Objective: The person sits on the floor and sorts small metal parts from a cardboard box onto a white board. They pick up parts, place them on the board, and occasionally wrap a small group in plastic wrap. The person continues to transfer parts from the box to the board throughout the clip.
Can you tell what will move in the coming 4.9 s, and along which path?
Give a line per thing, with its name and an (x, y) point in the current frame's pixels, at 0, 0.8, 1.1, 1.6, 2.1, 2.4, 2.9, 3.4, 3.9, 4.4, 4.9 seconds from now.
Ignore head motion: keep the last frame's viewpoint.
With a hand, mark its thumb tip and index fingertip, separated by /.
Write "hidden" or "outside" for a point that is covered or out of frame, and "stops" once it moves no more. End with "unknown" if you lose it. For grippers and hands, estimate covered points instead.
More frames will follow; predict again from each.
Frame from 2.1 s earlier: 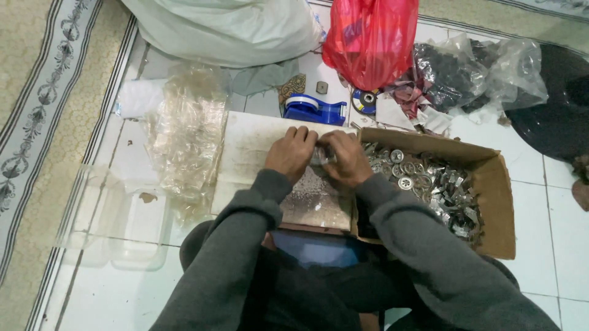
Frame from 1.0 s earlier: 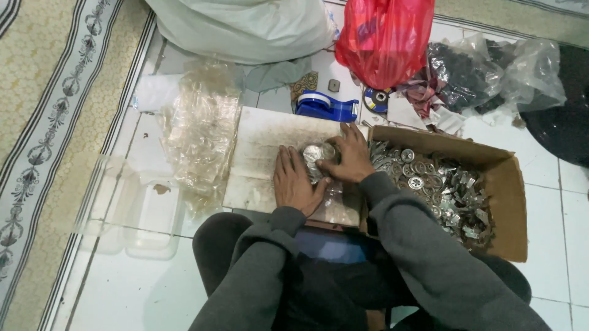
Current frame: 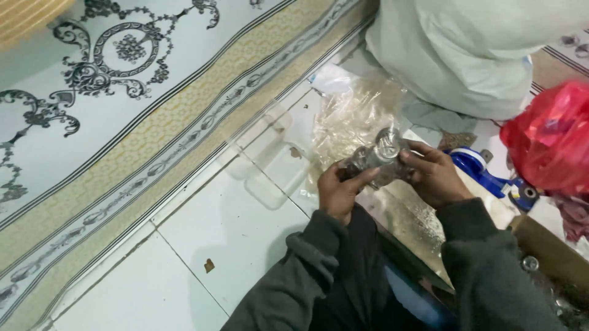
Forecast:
plastic-wrapped bundle of metal discs: (379, 159) (290, 164) (288, 170) (290, 165) (296, 155) (302, 152) (302, 145) (298, 147) (296, 151) (293, 152) (297, 149)
left hand: (386, 167)/(367, 162) (284, 173)/(267, 171) (281, 177)/(266, 178) (285, 175)/(271, 173) (291, 163)/(276, 160) (306, 160)/(294, 158) (298, 146)/(288, 152) (303, 150)/(287, 153) (298, 162)/(278, 163) (297, 161)/(280, 160) (314, 154)/(296, 145)
right hand: (398, 153)/(397, 139) (302, 158)/(302, 149) (302, 163)/(299, 156) (303, 157)/(304, 153) (316, 146)/(314, 141) (307, 134)/(311, 127) (308, 140)/(312, 121) (309, 142)/(308, 133) (314, 145)/(310, 135) (311, 167)/(302, 147) (334, 150)/(333, 140)

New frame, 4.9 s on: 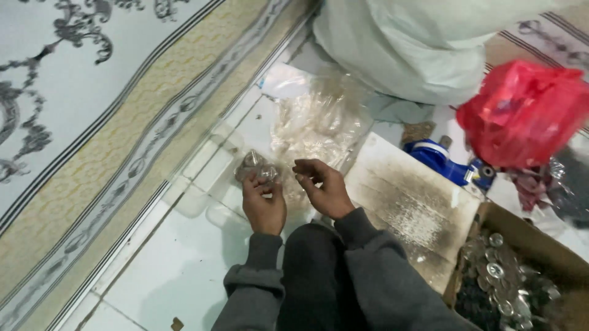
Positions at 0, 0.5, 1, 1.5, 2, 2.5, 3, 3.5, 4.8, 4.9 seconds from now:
handful of round metal discs: hidden hidden hidden hidden hidden (489, 252) (482, 251) (490, 251) (414, 207) (420, 208)
left hand: (276, 181)/(254, 173) (456, 249)/(449, 234) (499, 288)/(499, 270) (485, 277)/(494, 264) (483, 270)/(486, 267) (482, 272)/(486, 267) (481, 253)/(482, 243) (482, 251)/(487, 244) (404, 209)/(408, 185) (409, 211)/(415, 181)
right hand: (298, 175)/(295, 163) (473, 263)/(472, 251) (523, 280)/(524, 261) (493, 280)/(501, 249) (497, 269)/(501, 255) (518, 269)/(520, 258) (484, 260)/(496, 243) (514, 265)/(518, 256) (435, 218)/(441, 187) (438, 225)/(450, 193)

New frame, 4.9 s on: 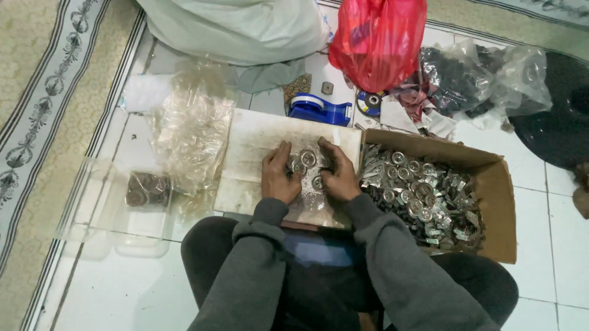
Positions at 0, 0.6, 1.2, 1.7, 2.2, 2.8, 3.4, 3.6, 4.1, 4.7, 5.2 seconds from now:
handful of round metal discs: hidden hidden hidden hidden (404, 194) (408, 185) (364, 172) (324, 164) (306, 162) (313, 162) (291, 162)
left hand: (295, 171)/(288, 142) (307, 181)/(299, 153) (396, 194)/(397, 189) (392, 189)/(391, 186) (397, 195)/(398, 188) (416, 184)/(407, 173) (369, 170)/(357, 161) (326, 163)/(315, 154) (287, 162)/(274, 143) (317, 174)/(287, 145) (359, 171)/(345, 143)
right hand: (324, 174)/(320, 141) (308, 175)/(308, 161) (421, 187)/(421, 176) (415, 206)/(420, 177) (422, 199)/(421, 190) (431, 183)/(425, 174) (370, 174)/(367, 162) (332, 173)/(326, 154) (317, 164)/(313, 146) (330, 154)/(328, 145) (380, 155)/(379, 142)

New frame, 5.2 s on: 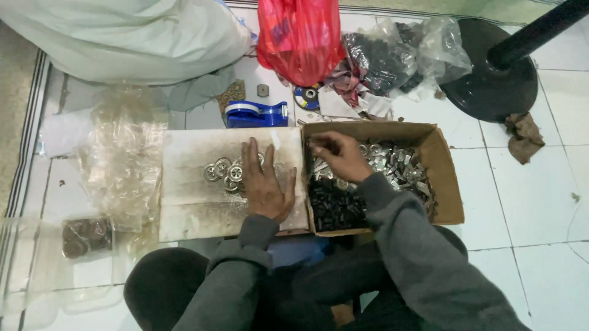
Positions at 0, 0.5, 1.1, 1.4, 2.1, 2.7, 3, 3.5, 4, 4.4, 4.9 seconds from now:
handful of round metal discs: (233, 173) (245, 172) (245, 172) (245, 172) (245, 172) (245, 172) (245, 172) hidden hidden hidden hidden
handful of round metal discs: hidden hidden hidden (376, 175) (363, 177) (361, 166) (318, 161) (248, 166) (255, 172) (244, 172) (247, 172)
left hand: (294, 169)/(272, 145) (364, 194)/(359, 181) (367, 186)/(366, 176) (367, 182)/(366, 177) (364, 170)/(356, 167) (357, 159)/(347, 158) (310, 154)/(300, 153) (234, 163)/(223, 156) (243, 164)/(221, 150) (242, 159)/(224, 146) (343, 183)/(339, 179)
right hand: (315, 149)/(312, 137) (381, 199)/(378, 177) (385, 176)/(380, 170) (390, 168)/(385, 162) (376, 170)/(380, 164) (364, 167)/(367, 161) (319, 159)/(322, 147) (251, 165)/(246, 152) (254, 194)/(252, 147) (249, 192)/(240, 149) (366, 145)/(365, 140)

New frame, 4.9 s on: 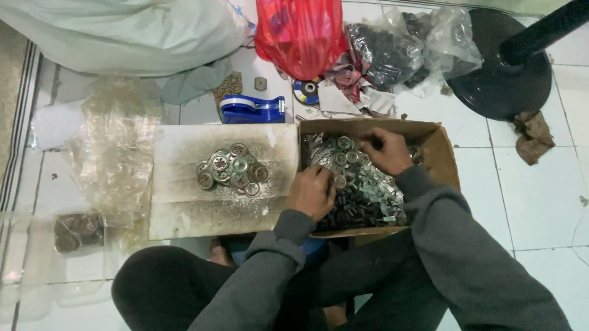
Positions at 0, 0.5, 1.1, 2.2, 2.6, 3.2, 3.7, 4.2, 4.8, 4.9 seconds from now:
handful of round metal discs: hidden hidden (345, 160) (351, 162) (355, 165) (356, 168) (356, 158) (310, 156) (246, 163) (247, 165)
left hand: (335, 183)/(331, 179) (336, 177)/(334, 175) (338, 155)/(336, 153) (346, 174)/(339, 160) (355, 166)/(347, 158) (350, 171)/(346, 170) (351, 159)/(349, 156) (295, 160)/(293, 157) (223, 174)/(225, 170) (224, 175)/(225, 165)
right hand: (361, 143)/(360, 137) (368, 163)/(364, 159) (377, 154)/(373, 149) (366, 149)/(367, 144) (359, 161)/(363, 154) (366, 160)/(369, 156) (380, 145)/(377, 138) (318, 157)/(316, 147) (245, 171)/(239, 161) (246, 173)/(242, 160)

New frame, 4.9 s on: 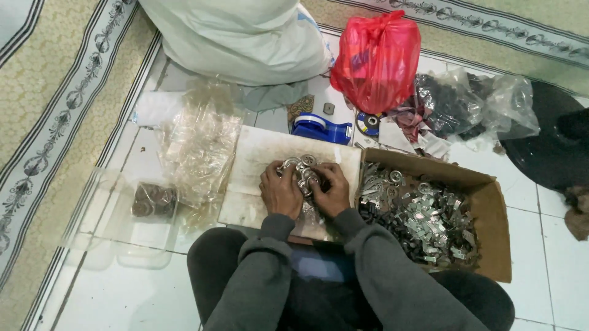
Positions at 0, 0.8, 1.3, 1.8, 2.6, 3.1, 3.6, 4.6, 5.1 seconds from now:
handful of round metal discs: hidden hidden hidden (395, 180) (392, 178) (388, 178) (393, 184) (383, 183) (385, 187)
left hand: (293, 177)/(295, 168) (319, 174)/(301, 153) (393, 193)/(391, 178) (378, 177)/(377, 177) (385, 185)/(380, 177) (386, 190)/(384, 181) (392, 181)/(381, 178) (375, 189)/(372, 183) (376, 191)/(373, 185)
right hand: (311, 179)/(311, 167) (324, 193)/(320, 161) (405, 192)/(406, 184) (395, 186)/(397, 182) (401, 178)/(408, 183) (389, 178)/(397, 179) (398, 182)/(396, 182) (399, 182)/(404, 182) (421, 178)/(419, 181)

